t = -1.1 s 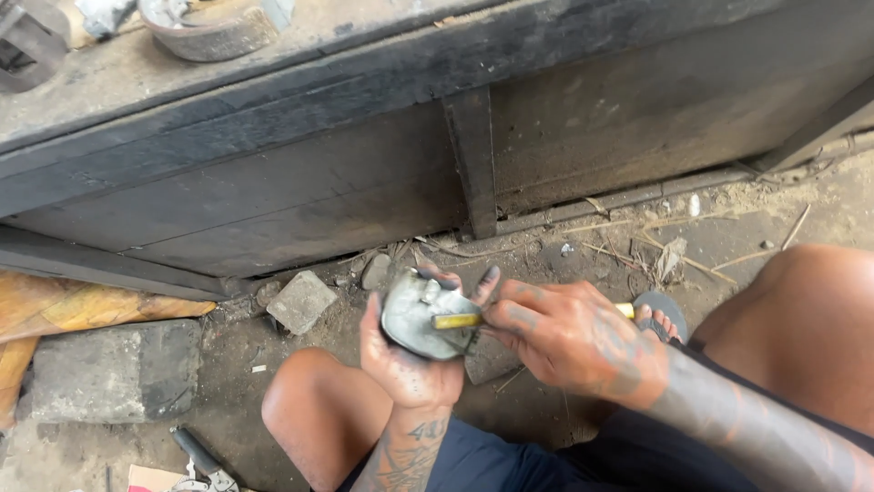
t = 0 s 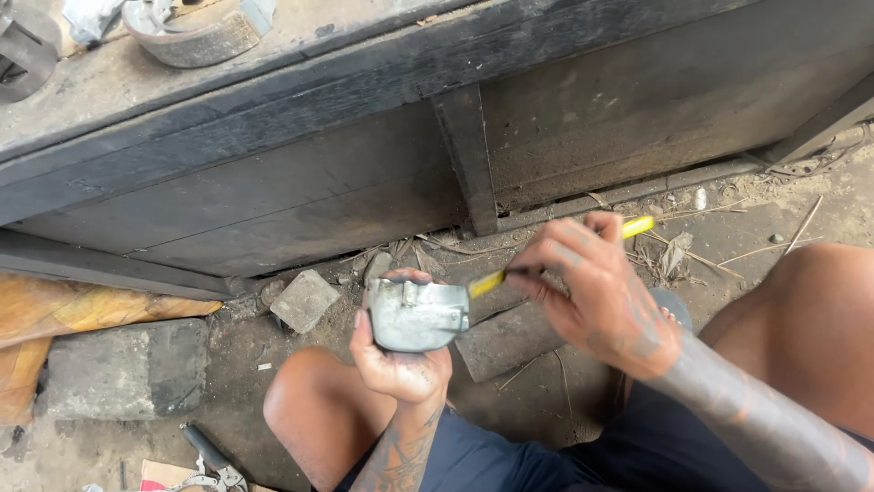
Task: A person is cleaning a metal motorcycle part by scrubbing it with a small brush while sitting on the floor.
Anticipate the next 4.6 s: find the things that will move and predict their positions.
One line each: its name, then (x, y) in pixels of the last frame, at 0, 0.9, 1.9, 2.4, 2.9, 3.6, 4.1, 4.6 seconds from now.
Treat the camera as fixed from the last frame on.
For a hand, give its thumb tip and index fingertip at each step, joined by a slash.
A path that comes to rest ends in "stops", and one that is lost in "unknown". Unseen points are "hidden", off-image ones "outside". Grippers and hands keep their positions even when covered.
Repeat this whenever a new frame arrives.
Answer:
silver metal motorcycle cover: (418, 316) (453, 309) (505, 340) (456, 314) (463, 307) (502, 324) (510, 307) (515, 298)
small yellow-handled brush: (557, 256) (518, 297) (538, 285) (586, 257) (574, 248) (533, 307) (559, 286) (571, 276)
left hand: (363, 317)/(393, 270) (396, 324)/(427, 271) (493, 396)/(498, 254) (428, 367)/(468, 252) (439, 363)/(463, 287) (518, 375)/(476, 303) (517, 357)/(510, 316) (519, 383)/(491, 296)
right hand: (501, 288)/(505, 283) (507, 266)/(510, 286) (526, 283)/(539, 283) (545, 292)/(529, 284) (540, 272)/(533, 270) (516, 316)/(481, 263) (534, 310)/(497, 241) (541, 313)/(511, 223)

